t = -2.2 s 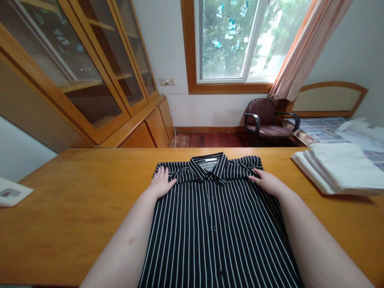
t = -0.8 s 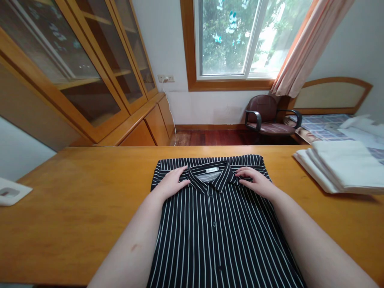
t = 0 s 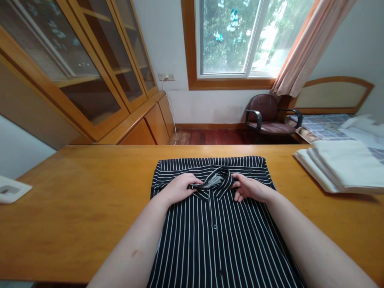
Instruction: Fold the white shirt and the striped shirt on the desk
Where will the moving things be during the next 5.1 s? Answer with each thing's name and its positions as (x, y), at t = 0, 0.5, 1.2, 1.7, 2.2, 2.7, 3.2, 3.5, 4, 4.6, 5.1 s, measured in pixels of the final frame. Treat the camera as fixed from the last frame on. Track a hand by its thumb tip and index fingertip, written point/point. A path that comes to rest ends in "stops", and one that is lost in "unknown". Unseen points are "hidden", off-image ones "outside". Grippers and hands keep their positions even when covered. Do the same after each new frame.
left hand: (196, 189)/(205, 184) (197, 198)/(202, 194) (163, 178)/(156, 184) (157, 185)/(153, 182) (154, 173)/(152, 171) (182, 189)/(178, 168) (196, 215)/(201, 200) (197, 205)/(195, 205) (197, 210)/(195, 208) (193, 204)/(193, 204) (191, 204)/(191, 204)
right hand: (237, 176)/(229, 177) (238, 181)/(236, 186) (260, 174)/(269, 182) (266, 177)/(268, 176) (265, 168)/(267, 163) (250, 194)/(245, 168) (246, 211)/(237, 196) (240, 202)/(239, 200) (242, 196)/(238, 199) (242, 200)/(239, 199) (240, 200)/(241, 200)

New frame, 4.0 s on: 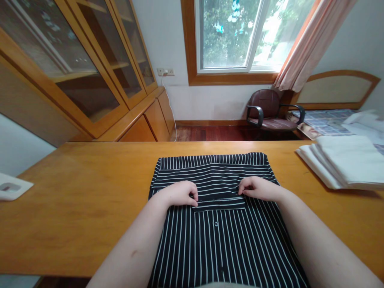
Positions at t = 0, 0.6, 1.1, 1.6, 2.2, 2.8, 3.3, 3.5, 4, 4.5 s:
black shirt with white stripes: (217, 217) (218, 217) (218, 216) (218, 217) (217, 218) (218, 217) (218, 212) (217, 209) stops
left hand: (198, 207)/(196, 204) (194, 201)/(194, 201) (192, 201)/(192, 200) (190, 198)/(195, 200) (191, 204)/(200, 204) (187, 172)/(181, 161) (186, 166)/(182, 157) (187, 162)/(183, 155) (208, 161)/(202, 151) (185, 157)/(175, 149)
right hand: (244, 192)/(239, 195) (243, 197)/(241, 195) (242, 196)/(242, 197) (241, 196)/(239, 197) (242, 207)/(239, 207) (239, 189)/(240, 167) (241, 172)/(240, 160) (239, 162)/(239, 158) (218, 160)/(220, 150) (242, 154)/(249, 147)

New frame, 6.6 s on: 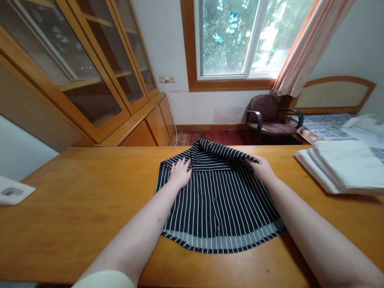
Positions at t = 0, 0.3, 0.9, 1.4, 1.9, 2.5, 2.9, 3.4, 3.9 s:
black shirt with white stripes: (216, 198) (220, 204) (218, 204) (219, 197) (221, 193) (222, 202) (219, 186) (220, 195) (221, 193)
left hand: (192, 168)/(190, 160) (190, 170)/(188, 162) (168, 172)/(170, 169) (177, 185)/(178, 174) (165, 171)/(169, 166) (176, 213)/(186, 186) (174, 186)/(181, 178) (174, 198)/(174, 198) (193, 190)/(190, 175)
right hand: (246, 159)/(244, 159) (266, 192)/(261, 192) (268, 193)/(261, 190) (257, 190)/(250, 182) (278, 180)/(268, 169) (278, 208)/(263, 187) (273, 186)/(258, 173) (274, 200)/(268, 193) (251, 189)/(255, 175)

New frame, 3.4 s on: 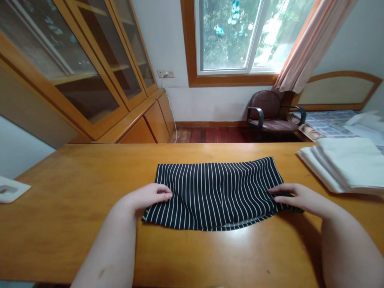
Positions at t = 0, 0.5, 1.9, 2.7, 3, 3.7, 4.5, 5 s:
black shirt with white stripes: (220, 194) (221, 192) (214, 176) (214, 176) (215, 176) (213, 175) (216, 179) (216, 182)
left hand: (172, 197)/(172, 197) (191, 188)/(188, 173) (156, 174)/(149, 180) (163, 179)/(153, 187) (162, 196)/(160, 185) (159, 176)/(152, 175) (201, 203)/(206, 204) (206, 211)/(207, 213)
right hand: (275, 199)/(269, 192) (251, 188)/(255, 174) (248, 170)/(251, 160) (270, 171)/(279, 178) (272, 178)/(280, 184) (253, 178)/(254, 172) (245, 201)/(238, 199) (243, 204)/(242, 207)

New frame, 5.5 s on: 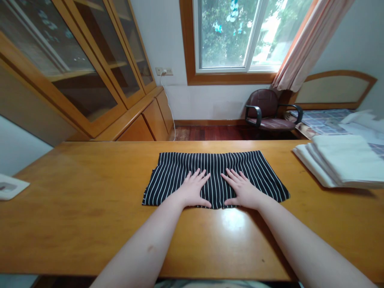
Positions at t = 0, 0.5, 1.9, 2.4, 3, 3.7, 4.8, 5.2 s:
left hand: (210, 209)/(211, 174) (191, 202)/(190, 171) (158, 166)/(154, 157) (160, 151)/(158, 159) (176, 151)/(173, 147) (181, 160)/(175, 153) (182, 193)/(180, 177) (163, 189)/(146, 181)
right hand: (225, 204)/(222, 175) (247, 192)/(248, 166) (248, 170)/(258, 162) (256, 150)/(259, 155) (238, 149)/(241, 142) (241, 162)/(246, 153) (247, 188)/(249, 173) (251, 185)/(257, 172)

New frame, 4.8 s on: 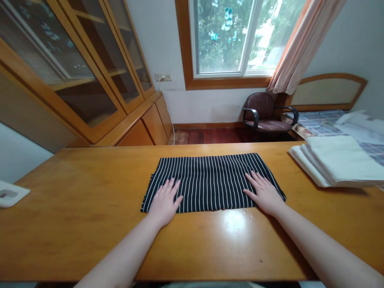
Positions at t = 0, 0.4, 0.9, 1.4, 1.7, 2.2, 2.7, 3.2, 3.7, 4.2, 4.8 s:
black shirt with white stripes: (212, 183) (214, 184) (215, 183) (216, 182) (225, 182) (233, 180) (217, 182) (209, 185) (209, 185) (210, 182) (210, 179)
left hand: (181, 196)/(179, 181) (163, 193)/(146, 185) (160, 195)/(156, 191) (165, 184)/(164, 181) (189, 168)/(187, 164) (213, 181)/(213, 175) (180, 175)/(176, 161) (186, 191)/(187, 183) (190, 185)/(190, 178) (191, 179)/(191, 173) (183, 176)/(184, 168)
right hand: (244, 190)/(246, 175) (249, 187)/(254, 174) (208, 189)/(210, 174) (210, 187)/(211, 174) (224, 171)/(216, 169) (223, 176)/(227, 169) (221, 185)/(213, 171) (221, 178)/(222, 169) (214, 185)/(219, 184) (226, 176)/(227, 179) (225, 176)/(226, 174)

